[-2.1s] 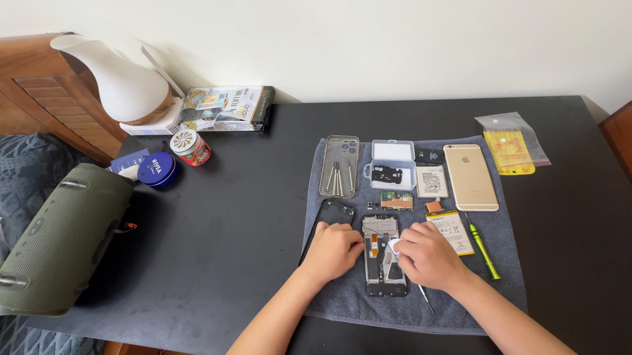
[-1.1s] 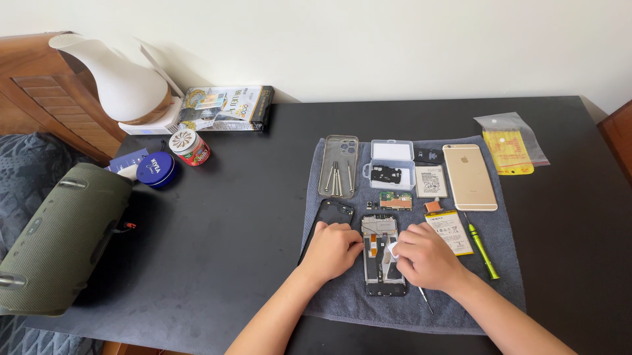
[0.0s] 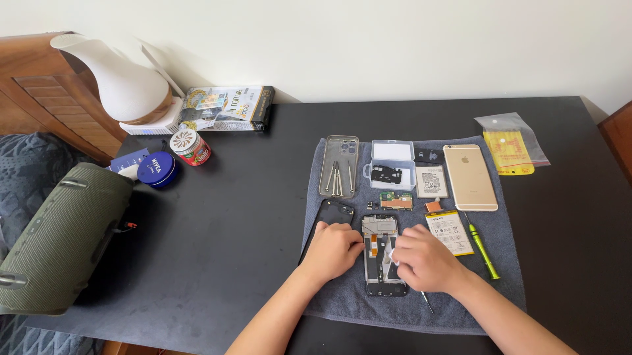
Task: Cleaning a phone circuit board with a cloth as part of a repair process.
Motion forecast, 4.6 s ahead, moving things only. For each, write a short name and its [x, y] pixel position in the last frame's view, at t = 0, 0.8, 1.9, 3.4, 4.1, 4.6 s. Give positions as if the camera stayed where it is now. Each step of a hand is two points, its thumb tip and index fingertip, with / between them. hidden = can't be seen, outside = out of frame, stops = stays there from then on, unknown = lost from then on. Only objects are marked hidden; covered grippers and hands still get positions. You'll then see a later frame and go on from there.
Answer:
white cleaning cloth: [393, 255] [393, 254] [413, 228] [421, 231] [419, 231] [413, 237]
small black camera module: [369, 205] [369, 205] [369, 205] [369, 205] [375, 211] [380, 238]
left hand: [358, 244]/[359, 248] [359, 245]/[359, 248] [360, 247]/[359, 248] [363, 210]/[363, 201] [372, 217]/[373, 210] [379, 245]/[375, 240]
right hand: [403, 258]/[403, 266] [404, 256]/[402, 264] [419, 231]/[412, 236] [415, 237]/[423, 234] [410, 229]/[418, 238] [405, 239]/[413, 242]

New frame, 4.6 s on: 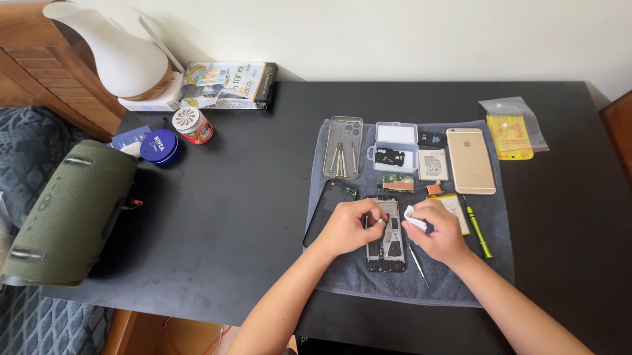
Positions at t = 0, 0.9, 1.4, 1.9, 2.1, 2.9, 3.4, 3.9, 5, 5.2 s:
white cleaning cloth: [414, 219] [402, 224] stops
left hand: [382, 226]/[378, 221] [390, 224]/[393, 222] [397, 227]/[400, 220] [390, 224]/[392, 219] stops
right hand: [407, 220]/[413, 223] [401, 227]/[397, 224] stops

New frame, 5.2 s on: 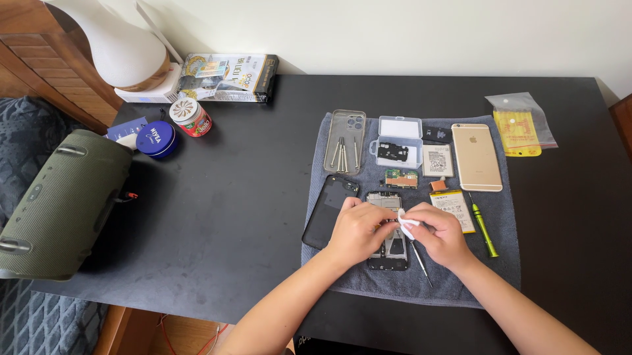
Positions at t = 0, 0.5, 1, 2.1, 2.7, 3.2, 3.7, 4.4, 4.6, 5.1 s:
white cleaning cloth: [407, 223] [406, 223] [406, 223] [411, 217] [407, 218] [410, 218] [410, 217] [417, 222] [417, 221] [417, 214]
right hand: [407, 224]/[399, 223] [407, 224]/[400, 223] [407, 224]/[400, 223] [415, 216]/[405, 215] [406, 219]/[400, 218] [406, 218]/[401, 224] [404, 225]/[403, 217] [405, 222]/[401, 224] [404, 224]/[402, 227] [417, 215]/[411, 215]

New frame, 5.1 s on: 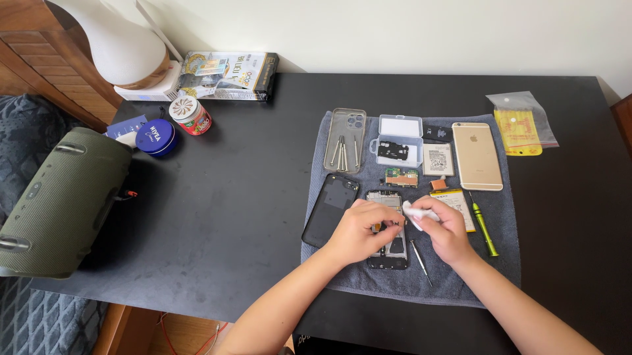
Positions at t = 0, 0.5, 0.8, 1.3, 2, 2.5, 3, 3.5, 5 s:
white cleaning cloth: [418, 213] [405, 220] [406, 220] [407, 220] [406, 220] [406, 221] [407, 221] [406, 222] [419, 212]
small black camera module: [404, 224] [395, 221] [397, 218] [397, 218] [397, 217] [396, 218] [398, 219] [397, 219] [390, 212]
left hand: [398, 225]/[403, 221] [397, 226]/[398, 216] [396, 220]/[399, 212] [399, 222]/[399, 212] [397, 220]/[396, 214] [396, 220]/[396, 215] [397, 220]/[397, 217] [396, 220]/[395, 216] [388, 213]/[390, 208]
right hand: [417, 215]/[412, 215] [407, 224]/[400, 219] [408, 223]/[401, 216] [410, 223]/[401, 218] [409, 223]/[401, 218] [408, 223]/[400, 220] [409, 223]/[399, 219] [409, 224]/[399, 220] [423, 212]/[413, 209]

